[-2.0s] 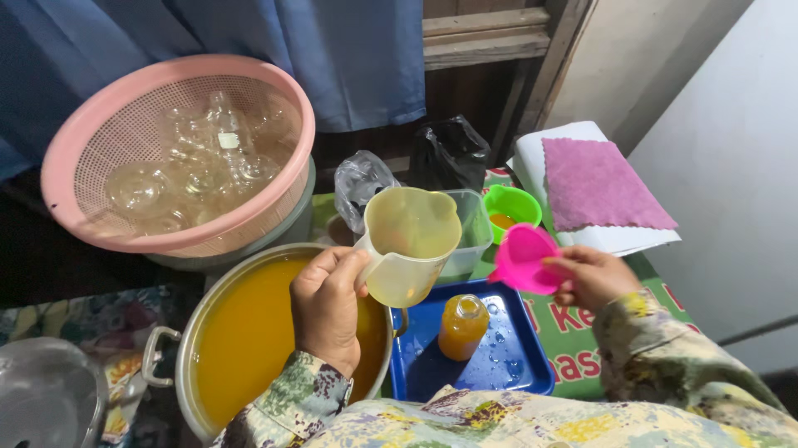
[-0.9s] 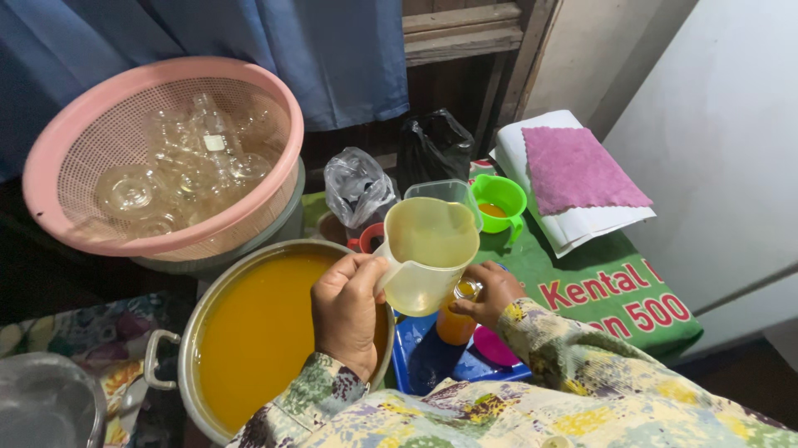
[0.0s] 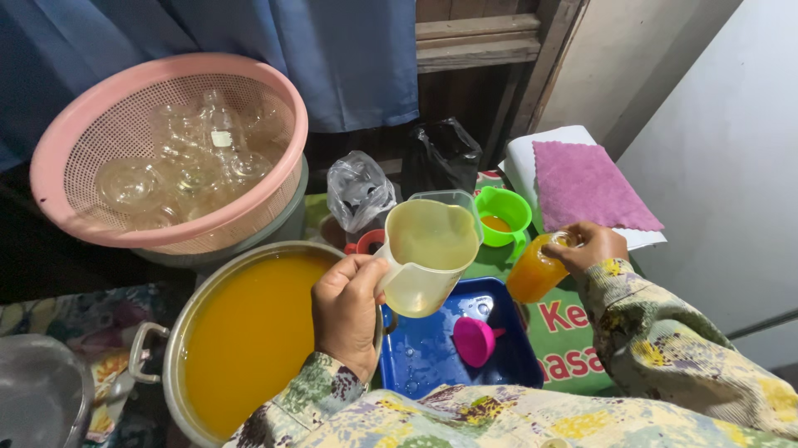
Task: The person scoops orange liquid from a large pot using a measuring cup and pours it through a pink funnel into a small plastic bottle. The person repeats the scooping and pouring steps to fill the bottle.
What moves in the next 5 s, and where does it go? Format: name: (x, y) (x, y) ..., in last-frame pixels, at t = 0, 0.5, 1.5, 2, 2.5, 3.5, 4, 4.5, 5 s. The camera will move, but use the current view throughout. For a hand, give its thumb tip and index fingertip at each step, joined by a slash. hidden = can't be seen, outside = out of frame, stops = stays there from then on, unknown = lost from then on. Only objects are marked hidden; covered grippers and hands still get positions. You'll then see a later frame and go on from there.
translucent measuring cup: (428, 254) (438, 256) (439, 253) (423, 290) (445, 291) (374, 341) stops
small plastic bottle: (540, 268) (548, 278) (532, 276) (524, 275) stops
small plastic bottle: (130, 185) (130, 185) (130, 185) (130, 185) (130, 185) (130, 185) (130, 185) (126, 171) (53, 148)
left hand: (379, 263)/(388, 271) (390, 265)/(400, 274) (387, 276)/(397, 277) (383, 335)/(398, 323) (420, 338)/(420, 322) (276, 305)/(246, 271) (140, 259)/(76, 215) (148, 214)/(94, 154) (23, 161)/outside
right hand: (546, 250)/(565, 235) (548, 258)/(567, 251) (485, 313)/(521, 220) (456, 319)/(465, 241) (471, 313)/(461, 301) (364, 296)/(367, 235) (210, 298)/(207, 226) (192, 272)/(189, 248) (191, 267)/(187, 254)

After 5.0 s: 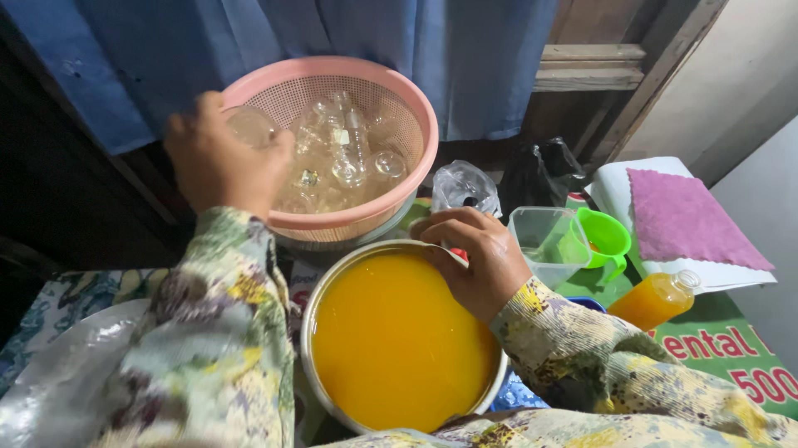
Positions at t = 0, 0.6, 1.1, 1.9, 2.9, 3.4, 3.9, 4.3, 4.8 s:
translucent measuring cup: (522, 346) (522, 346) (522, 346) (522, 346) hidden hidden (608, 310) (679, 285) (710, 252)
pink funnel: (593, 332) (593, 332) (593, 332) (564, 324) (610, 264) (649, 247) (572, 304) (569, 317) (552, 313)
small plastic bottle: (248, 129) (451, 247) (504, 310) (518, 341) (592, 367) (625, 351) (575, 376) (560, 358) (547, 357)
left hand: (273, 139)/(224, 111) (459, 325)/(415, 281) (552, 285)/(509, 242) (543, 297)/(530, 278) (644, 330)/(617, 296) (674, 318)/(655, 287) (595, 353)/(574, 328) (592, 342)/(578, 329) (568, 357)/(548, 331)
right hand: (427, 252)/(424, 240) (478, 239)/(463, 240) (528, 364)/(527, 286) (583, 343)/(574, 331) (690, 317)/(677, 238) (568, 327)/(570, 324) (611, 316)/(607, 318) (696, 292)/(686, 292) (727, 264)/(708, 257)

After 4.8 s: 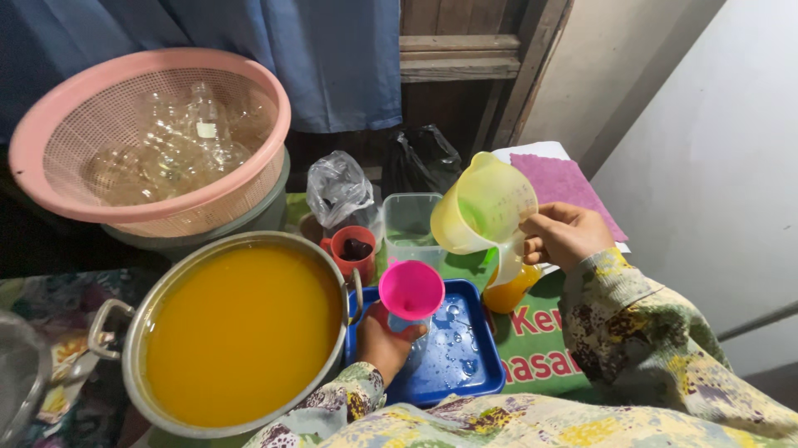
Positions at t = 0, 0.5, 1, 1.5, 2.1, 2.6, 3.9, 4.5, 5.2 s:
translucent measuring cup: (484, 208) (419, 176) (269, 223) (187, 305) (236, 317) (266, 320) (330, 256) (341, 263) (340, 266)
small plastic bottle: (407, 332) (380, 336) stops
left hand: (423, 330)/(406, 307) (391, 285)/(390, 282) (263, 272)/(269, 290) (187, 333)/(193, 331) (237, 348)/(236, 352) (233, 321)/(229, 339) (294, 244)/(295, 256) (314, 244)/(315, 254) (316, 245)/(315, 252)
right hand: (528, 223)/(520, 219) (469, 205)/(465, 190) (323, 256)/(327, 251) (334, 360)/(344, 338) (337, 353)/(351, 341) (348, 309)/(357, 303) (390, 310)/(433, 256) (390, 315)/(436, 254) (420, 284)/(445, 269)

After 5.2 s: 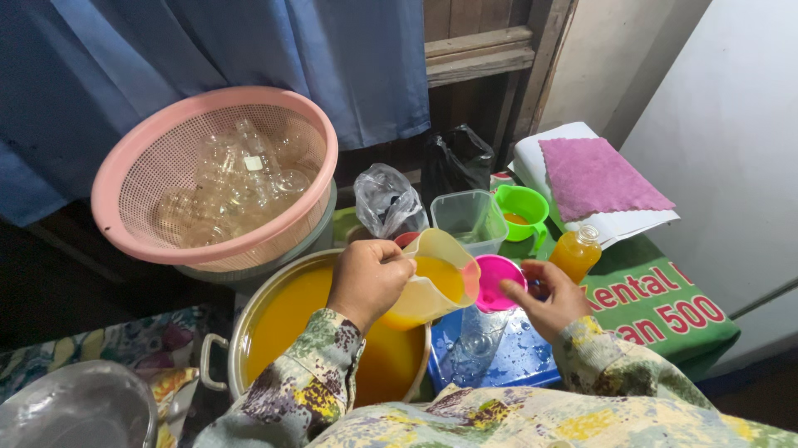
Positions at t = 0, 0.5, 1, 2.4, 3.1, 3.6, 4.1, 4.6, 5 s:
left hand: (409, 263)/(407, 269) (411, 263)/(408, 268) (410, 264)/(404, 271) (412, 265)/(407, 268) (415, 260)/(414, 260) (417, 261)/(415, 255) stops
right hand: (504, 284)/(522, 265) (520, 283)/(527, 286) (521, 291)/(532, 312) (529, 289)/(524, 295) (525, 292)/(520, 298) stops

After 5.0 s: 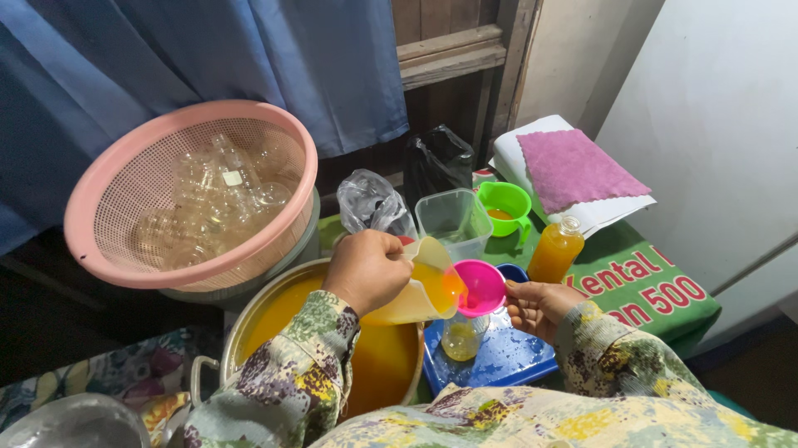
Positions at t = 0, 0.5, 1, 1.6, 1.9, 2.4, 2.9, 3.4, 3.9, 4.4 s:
translucent measuring cup: (416, 283) (416, 283) (417, 283) (417, 291) (423, 284) (419, 270) (420, 272) (419, 267) stops
pink funnel: (478, 287) (477, 287) (480, 285) (477, 290) (482, 286) (484, 279) (473, 264) (470, 260) stops
small plastic bottle: (463, 335) (463, 335) (463, 335) (463, 335) (463, 335) (463, 335) (468, 313) (464, 305) stops
left hand: (404, 261)/(405, 255) (404, 260)/(405, 255) (404, 260)/(406, 255) (399, 273)/(392, 267) (405, 265)/(400, 261) (407, 246)/(406, 243) (404, 249)/(403, 248) (405, 243)/(403, 243) (411, 238)/(406, 238) (410, 235)/(409, 231)
right hand: (510, 285)/(506, 292) (511, 286)/(507, 292) (514, 283)/(509, 290) (513, 283)/(512, 294) (517, 283)/(512, 287) (512, 307)/(504, 324) (493, 294)/(485, 301) (497, 285)/(498, 300) (497, 240)/(499, 245) (501, 248)/(502, 255)

